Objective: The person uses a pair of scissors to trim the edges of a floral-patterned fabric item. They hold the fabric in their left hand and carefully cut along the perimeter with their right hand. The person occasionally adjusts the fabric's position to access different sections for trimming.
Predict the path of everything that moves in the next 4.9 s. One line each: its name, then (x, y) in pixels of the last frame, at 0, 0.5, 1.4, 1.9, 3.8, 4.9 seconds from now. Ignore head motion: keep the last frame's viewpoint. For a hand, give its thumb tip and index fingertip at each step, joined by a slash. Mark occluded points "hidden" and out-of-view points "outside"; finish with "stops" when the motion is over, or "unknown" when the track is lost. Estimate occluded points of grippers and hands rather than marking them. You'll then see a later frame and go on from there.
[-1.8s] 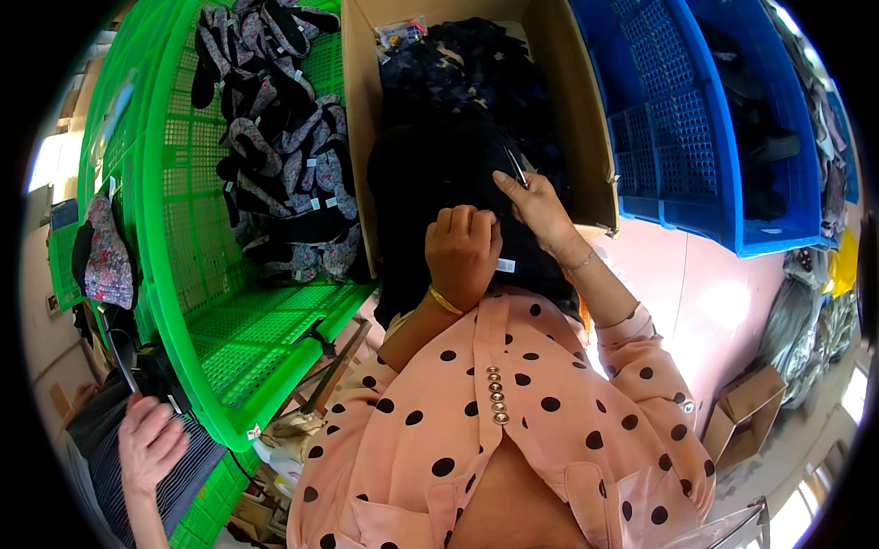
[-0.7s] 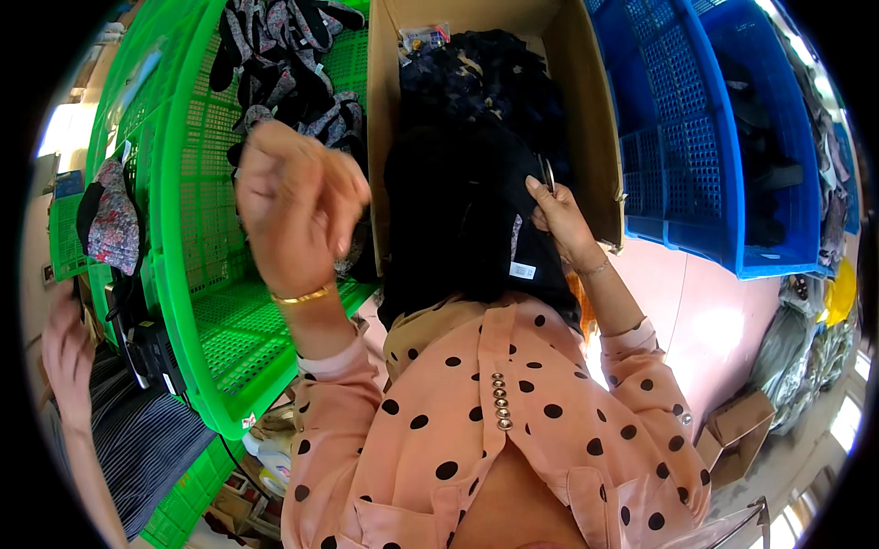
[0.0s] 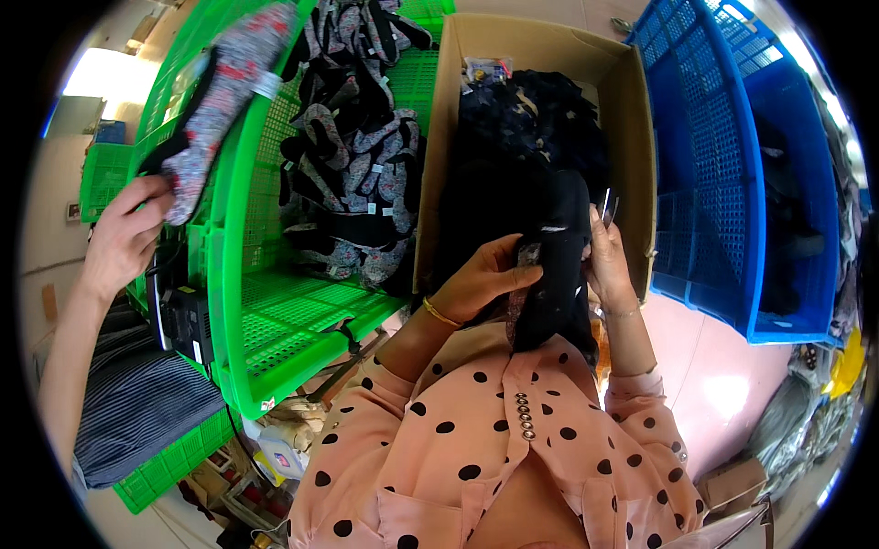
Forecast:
small metal thread scissors: (607, 210) (592, 280) (594, 242) (618, 205) (580, 250) (580, 230)
floral fabric shoe upper with black lining: (547, 261) (515, 224) (481, 223) (480, 208) (545, 270) (545, 238)
left hand: (537, 270)/(547, 252) (474, 202)/(482, 185) (526, 253)/(532, 239) (522, 245)/(522, 223) (545, 284)/(541, 266) (523, 243)/(535, 210)
right hand: (593, 208)/(577, 214) (562, 282)/(575, 245) (558, 241)/(564, 206) (578, 188)/(583, 184) (555, 279)/(558, 282) (558, 245)/(574, 233)

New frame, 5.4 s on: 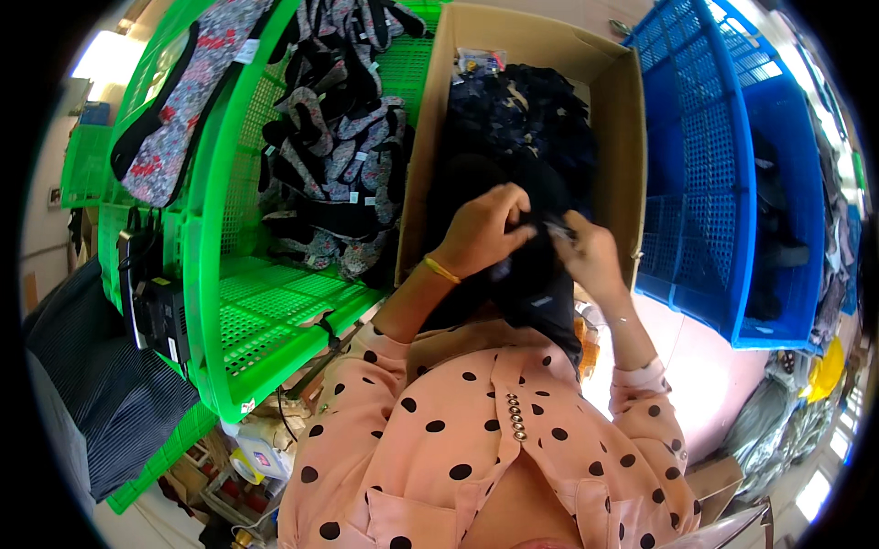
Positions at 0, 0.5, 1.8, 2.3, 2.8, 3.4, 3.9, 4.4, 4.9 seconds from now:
small metal thread scissors: (559, 229) (670, 211) (556, 183) (571, 189) (563, 243) (542, 230) (576, 212) (544, 237) (568, 217)
floral fabric shoe upper with black lining: hidden (382, 172) (488, 201) (489, 252) (486, 263) (483, 270) (488, 267) (506, 264) (502, 259)
left hand: (523, 227)/(522, 212) (383, 190)/(372, 181) (453, 243)/(459, 199) (518, 227)/(520, 206) (539, 213)/(536, 207) (544, 212)/(538, 208) (498, 221)/(500, 190) (505, 244)/(515, 234) (503, 228)/(504, 219)
right hand: (556, 237)/(569, 236) (686, 212)/(657, 211) (525, 178)/(532, 179) (554, 190)/(545, 206) (570, 243)/(569, 256) (538, 233)/(553, 251) (587, 219)/(568, 237) (549, 242)/(565, 248) (569, 227)/(570, 235)

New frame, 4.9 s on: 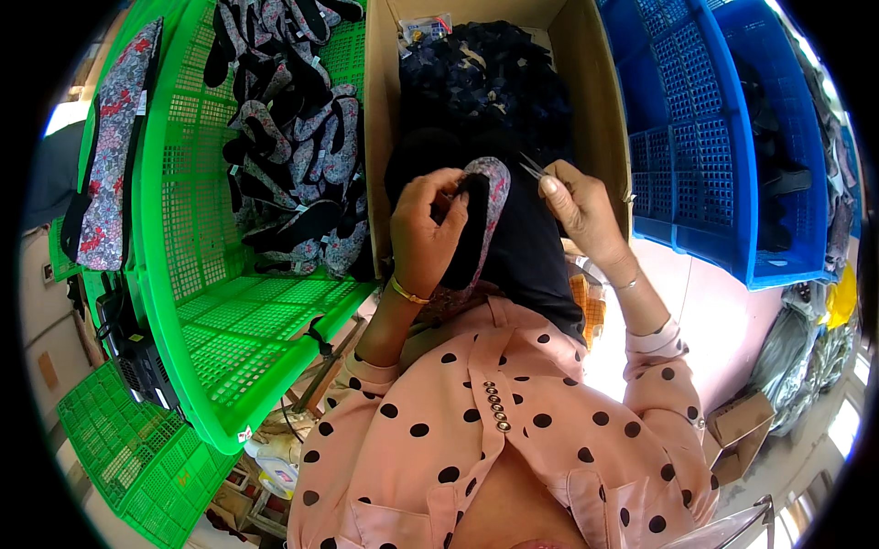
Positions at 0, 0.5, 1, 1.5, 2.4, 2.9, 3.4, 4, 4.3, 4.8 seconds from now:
small metal thread scissors: (536, 170) (537, 198) (506, 205) (511, 209) (561, 264) (545, 290) (531, 267) (521, 225) (530, 237) (546, 224)
floral fabric shoe upper with black lining: (470, 231) (474, 213) (483, 236) (487, 236) (541, 324) (517, 336) (508, 298) (499, 239) (499, 243) (499, 251)
left hand: (464, 197)/(462, 187) (489, 224)/(473, 209) (487, 225)/(479, 210) (492, 232)/(489, 216) (513, 314)/(529, 302) (499, 346)/(512, 302) (505, 355)/(537, 293) (488, 203)/(485, 188) (486, 203)/(485, 192) (467, 212)/(472, 204)
right hand: (538, 181)/(544, 189) (526, 210)/(542, 198) (502, 223)/(527, 200) (505, 226)/(537, 212) (573, 312)/(525, 276) (523, 335)/(516, 314) (528, 337)/(510, 294) (525, 231)/(537, 216) (541, 245)/(543, 223) (531, 234)/(547, 216)

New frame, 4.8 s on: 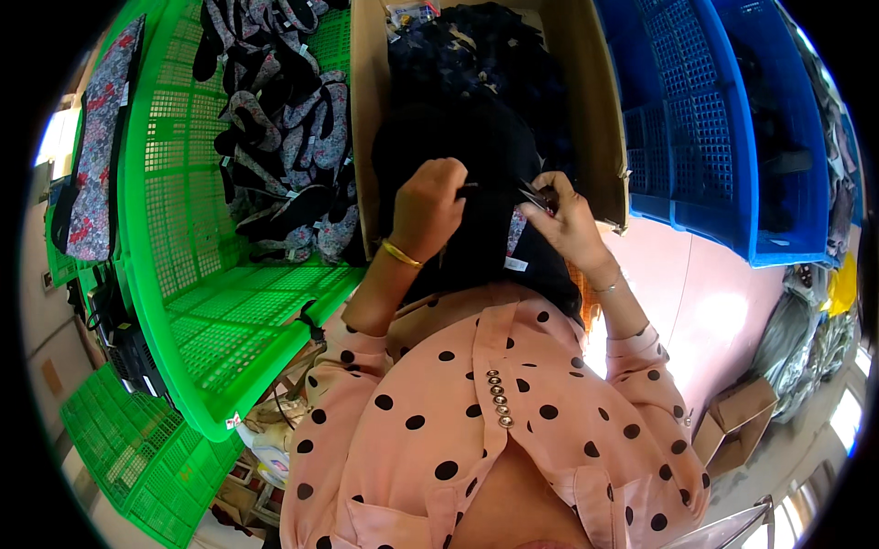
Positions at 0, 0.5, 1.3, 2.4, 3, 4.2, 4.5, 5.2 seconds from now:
small metal thread scissors: (538, 198) (556, 197) (534, 186) (550, 266) (546, 267) (560, 225) (550, 234) (538, 237)
floral fabric shoe upper with black lining: (490, 226) (497, 228) (498, 226) (469, 215) (494, 279) (497, 264) stops
left hand: (455, 187)/(459, 178) (513, 193)/(512, 179) (493, 159)/(490, 160) (425, 188)/(437, 187) (506, 256)/(502, 249) (496, 202)/(493, 212) (511, 237)/(512, 232) (512, 226)/(510, 223)
right hand: (523, 208)/(539, 189) (551, 206)/(565, 208) (533, 198)/(551, 202) (522, 270)/(530, 228) (532, 285)/(519, 257) (558, 226)/(561, 224) (546, 244)/(565, 242) (531, 249)/(558, 246)

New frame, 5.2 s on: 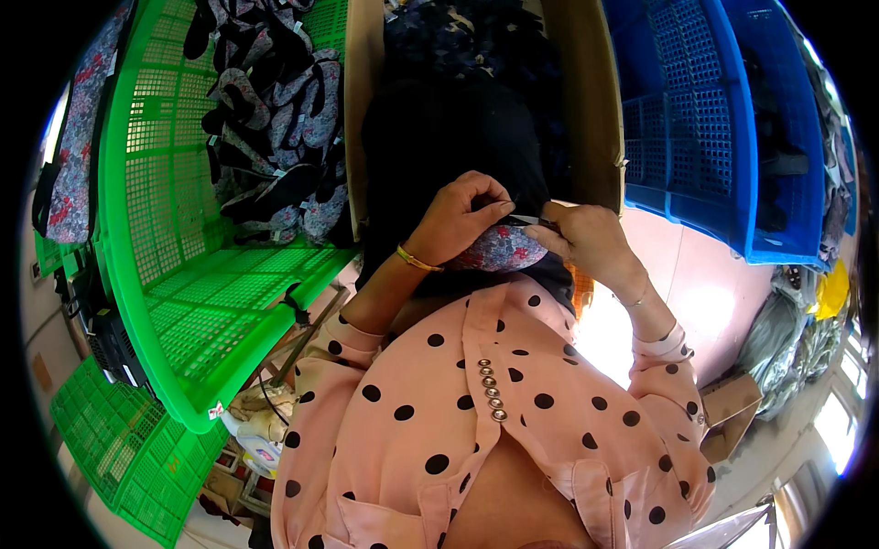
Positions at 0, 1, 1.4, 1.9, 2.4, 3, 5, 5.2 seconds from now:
small metal thread scissors: (533, 221) (568, 240) (534, 269) (521, 290) (541, 260) (480, 118) (615, 149) (544, 138)
floral fabric shoe upper with black lining: (488, 248) (468, 203) (462, 196) (505, 294) (505, 297) (465, 141) hidden hidden
left hand: (507, 209)/(504, 206) (521, 280)/(490, 247) (523, 268)/(485, 241) (503, 339)/(511, 311) (491, 324)/(502, 292) (454, 134)/(449, 117) (337, 201)/(328, 199) (332, 200)/(323, 189)
right hand: (526, 233)/(553, 231) (538, 243)/(538, 228) (507, 268)/(512, 250) (506, 333)/(525, 295) (509, 294)/(503, 292) (464, 136)/(475, 134) (629, 131)/(603, 143) (521, 144)/(518, 151)

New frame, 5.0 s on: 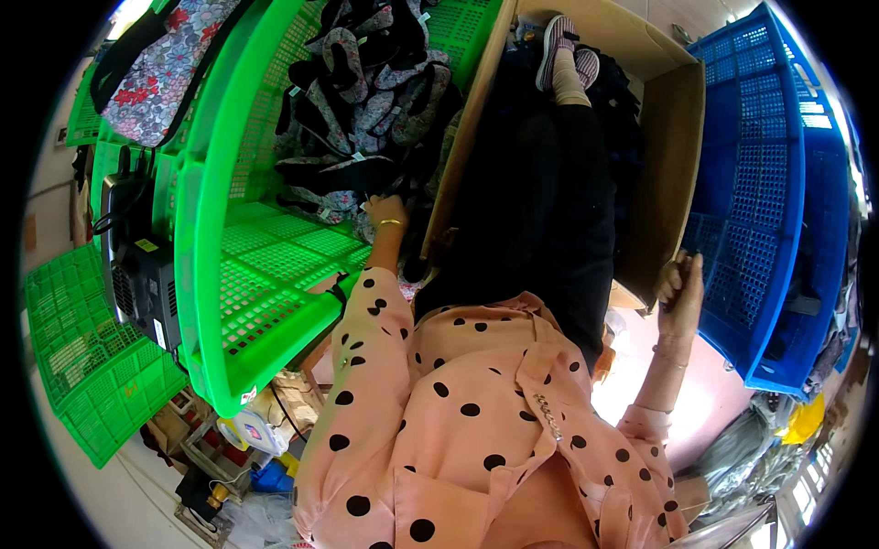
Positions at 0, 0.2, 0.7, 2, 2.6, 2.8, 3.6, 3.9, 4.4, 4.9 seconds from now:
small metal thread scissors: (683, 268) (639, 242) (634, 254) (599, 269) (619, 274) (608, 282) (604, 278) (656, 274) (625, 327) (596, 329)
floral fabric shoe upper with black lining: hidden (410, 196) (547, 263) (539, 286) (546, 269) (548, 269) (564, 310) (589, 316) (585, 366) (568, 358)
left hand: (401, 203)/(392, 196) (413, 206)/(406, 191) (533, 309)/(545, 300) (610, 250)/(604, 246) (574, 277)/(584, 264) (577, 268)/(580, 253) (588, 284)/(591, 273) (594, 308)/(597, 294) (569, 353)/(589, 333) (553, 400)/(579, 362)
right hand: (699, 258)/(675, 259) (622, 240)/(612, 242) (605, 259)/(609, 265) (604, 273)/(607, 291) (613, 280)/(614, 286) (599, 290)/(615, 286) (600, 289)/(623, 285) (644, 291)/(640, 292) (600, 374)/(594, 347) (577, 385)/(578, 346)

